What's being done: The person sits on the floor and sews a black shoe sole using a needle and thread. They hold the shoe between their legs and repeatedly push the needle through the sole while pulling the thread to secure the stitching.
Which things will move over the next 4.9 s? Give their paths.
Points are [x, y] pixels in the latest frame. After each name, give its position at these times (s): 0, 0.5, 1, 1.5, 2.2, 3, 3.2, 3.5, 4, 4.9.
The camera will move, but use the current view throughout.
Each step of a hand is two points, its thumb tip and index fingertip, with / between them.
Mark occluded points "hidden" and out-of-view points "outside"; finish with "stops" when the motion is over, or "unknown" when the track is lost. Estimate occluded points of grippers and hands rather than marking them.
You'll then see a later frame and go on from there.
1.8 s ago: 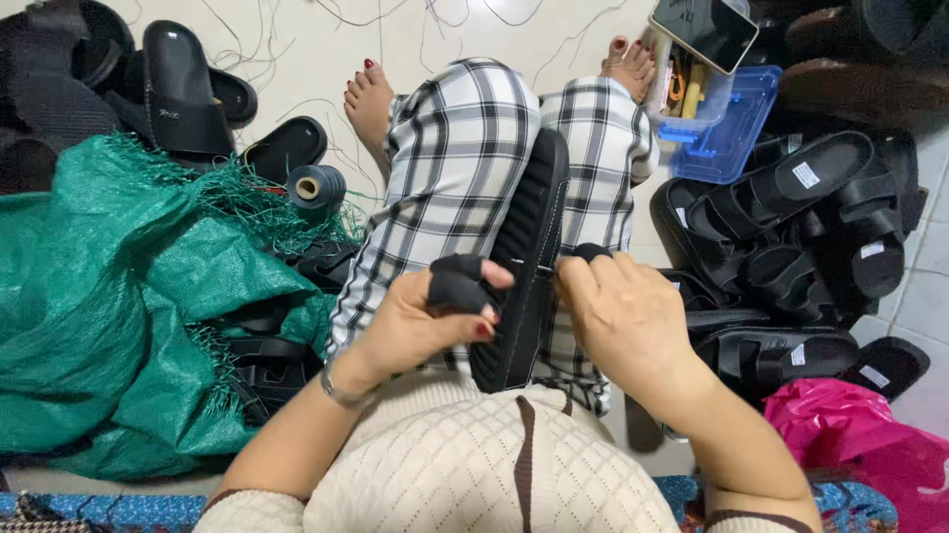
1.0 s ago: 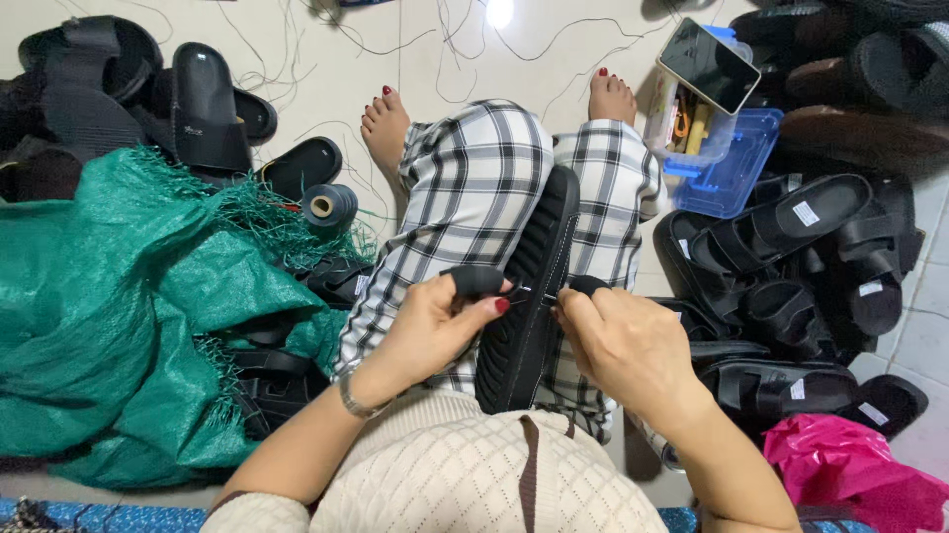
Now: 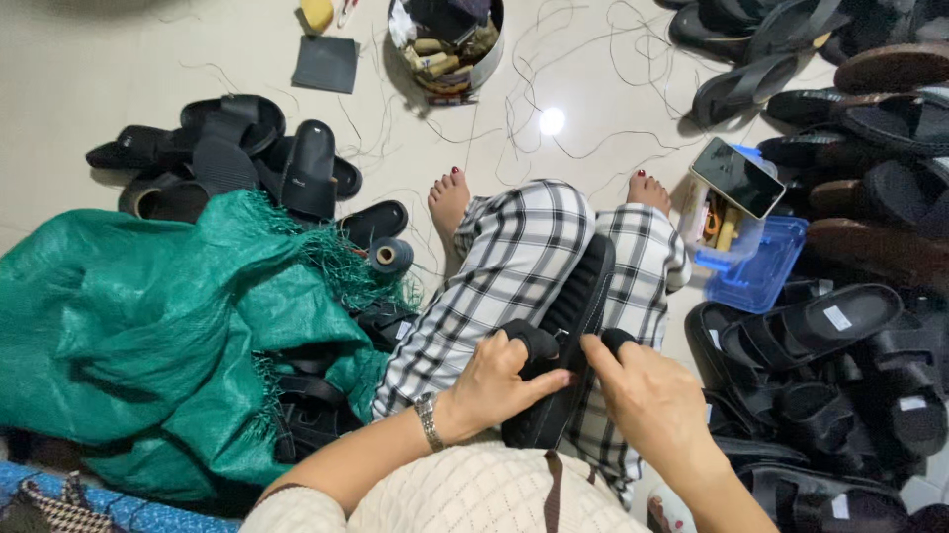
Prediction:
wooden-handled sewing awl: [593, 346] [596, 347] [596, 350] [602, 351] [612, 353] [610, 354] [611, 352] [610, 352] [617, 383] [631, 362]
strand of stitching thread: hidden hidden hidden hidden [583, 341] [582, 343] [581, 342] [582, 341] [580, 363] [562, 341]
left hand: [565, 380]/[530, 362] [567, 381]/[524, 370] [567, 378]/[535, 354] [566, 377]/[548, 320] [569, 383]/[556, 324] [568, 383]/[557, 324] [569, 384]/[558, 326] [569, 383]/[560, 324] [560, 384]/[562, 334] [549, 390]/[581, 274]
right hand: [610, 370]/[590, 343] [614, 371]/[592, 345] [616, 381]/[592, 348] [689, 422]/[673, 367] [588, 353]/[608, 320] [588, 354]/[607, 320] [591, 355]/[609, 321] [590, 354]/[608, 319] [601, 390]/[601, 361] [636, 385]/[605, 345]

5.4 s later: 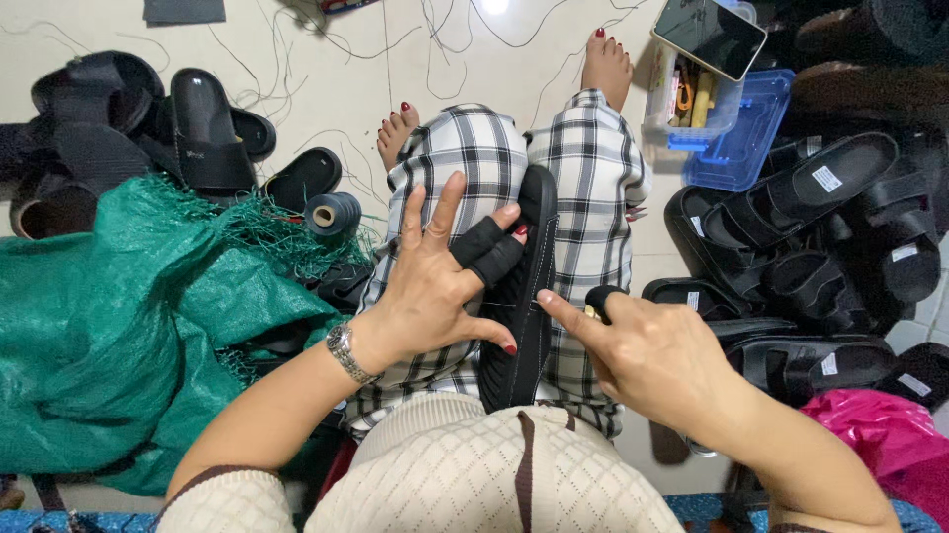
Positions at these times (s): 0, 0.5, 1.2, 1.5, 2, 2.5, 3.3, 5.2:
wooden-handled sewing awl: [583, 309] [558, 307] [566, 312] [556, 306] [629, 358] [608, 331] [860, 288] [611, 320]
strand of stitching thread: [507, 305] [500, 303] [517, 307] [505, 301] [551, 308] [539, 305] [720, 260] [497, 307]
left hand: [520, 351]/[523, 234] [497, 326]/[477, 289] [519, 353]/[501, 332] [489, 320]/[503, 307] [489, 326]/[460, 266] [513, 337]/[501, 276] [353, 248]/[319, 248] unknown
right hand: [598, 346]/[548, 297] [561, 323]/[549, 297] [594, 335]/[550, 307] [583, 322]/[549, 301] [606, 377]/[600, 320] [583, 360]/[572, 362] [820, 250]/[822, 241] [617, 322]/[598, 281]

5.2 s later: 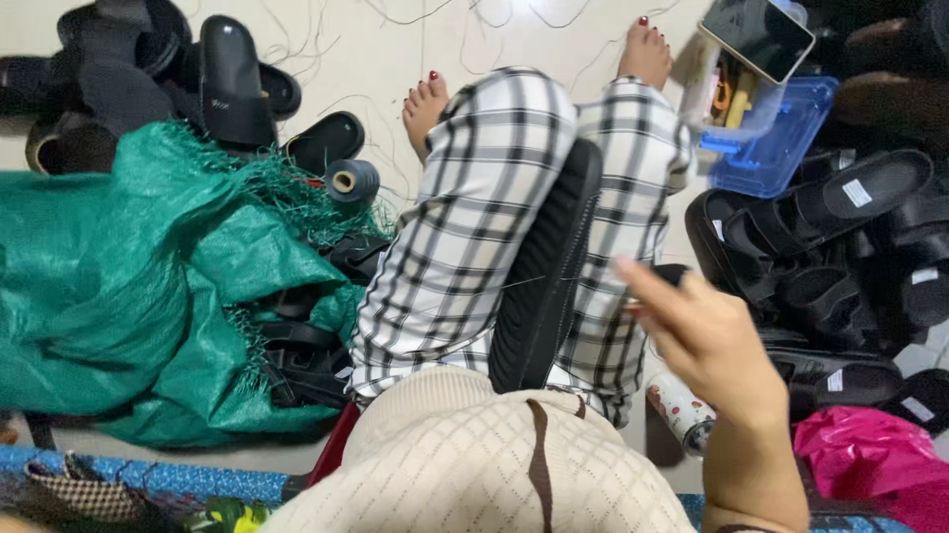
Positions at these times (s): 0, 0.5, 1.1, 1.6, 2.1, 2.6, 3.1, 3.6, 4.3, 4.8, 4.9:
wooden-handled sewing awl: [638, 303] [615, 279] [608, 282] [605, 274] [592, 278] [587, 275] [577, 270] [667, 329] [654, 323] outside [902, 317]
strand of stitching thread: [522, 281] [524, 270] [532, 265] [528, 257] [524, 268] [519, 279] [536, 271] [585, 280] [573, 282] [756, 266] [535, 256]
right hand: [642, 307]/[630, 262] [616, 296]/[578, 263] [635, 301]/[574, 261] [617, 302]/[578, 263] [595, 300]/[567, 265] [592, 285]/[586, 259] [595, 278]/[582, 265] [631, 350]/[654, 288] [631, 329]/[613, 319] [943, 255]/outside [869, 283]/[897, 245]

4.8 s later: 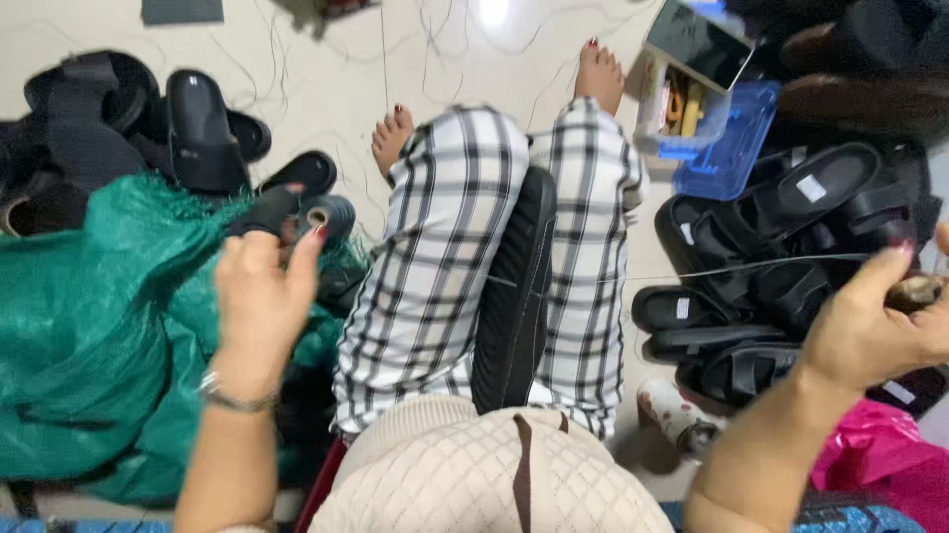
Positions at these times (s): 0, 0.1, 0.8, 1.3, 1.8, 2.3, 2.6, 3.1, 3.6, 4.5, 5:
wooden-handled sewing awl: [913, 290] [853, 307] [641, 262] [614, 271] [590, 279] [589, 282] [596, 278] [564, 277] [556, 289] [625, 310] [648, 306]
strand of stitching thread: [712, 269] [504, 276] [501, 290] [505, 286] [508, 282] [507, 283] [506, 282] [504, 284] [501, 286] [553, 289] [553, 288]
left hand: [328, 230]/[301, 233] [342, 254]/[312, 225] [498, 327]/[444, 328] [296, 241]/[292, 277] [507, 330]/[517, 197] [509, 330]/[522, 201] [515, 330]/[529, 206] [510, 323]/[525, 204] [473, 326]/[488, 317] [502, 324]/[470, 239] [514, 307]/[504, 251]
right hand: [884, 244]/[899, 230] [821, 275]/[840, 239] [596, 252]/[583, 263] [676, 248]/[679, 200] [595, 298]/[556, 267] [598, 295]/[555, 265] [606, 311]/[555, 269] [569, 307]/[536, 267] [564, 296]/[562, 284] [577, 311]/[599, 266] [606, 334]/[603, 336]

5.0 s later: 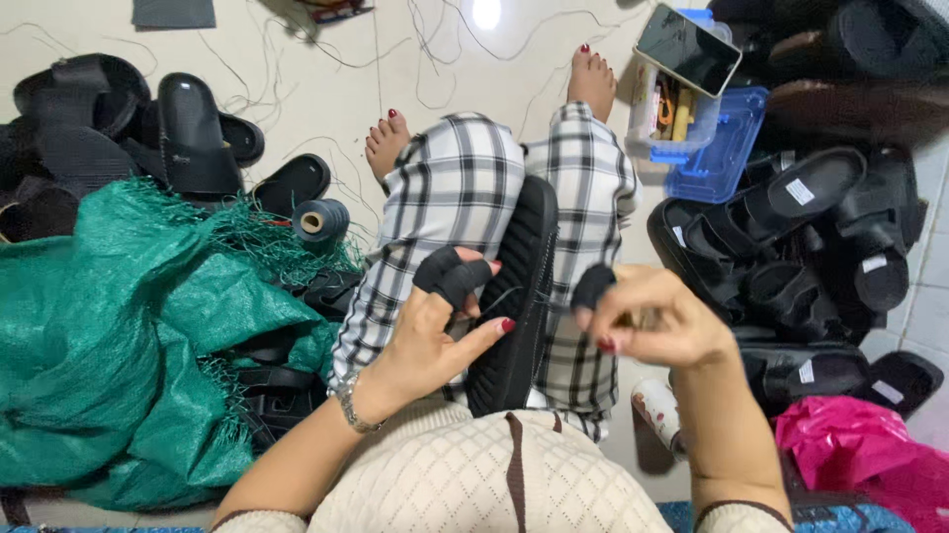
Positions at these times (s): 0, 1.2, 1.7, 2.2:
wooden-handled sewing awl: [633, 317] [640, 290] [580, 252] [538, 274]
left hand: [505, 318]/[494, 264] [487, 328]/[489, 325] [486, 367]/[452, 358] [509, 380]/[478, 328]
right hand: [594, 344]/[591, 346] [597, 307]/[591, 320] [537, 239]/[567, 196] [506, 259]/[535, 184]

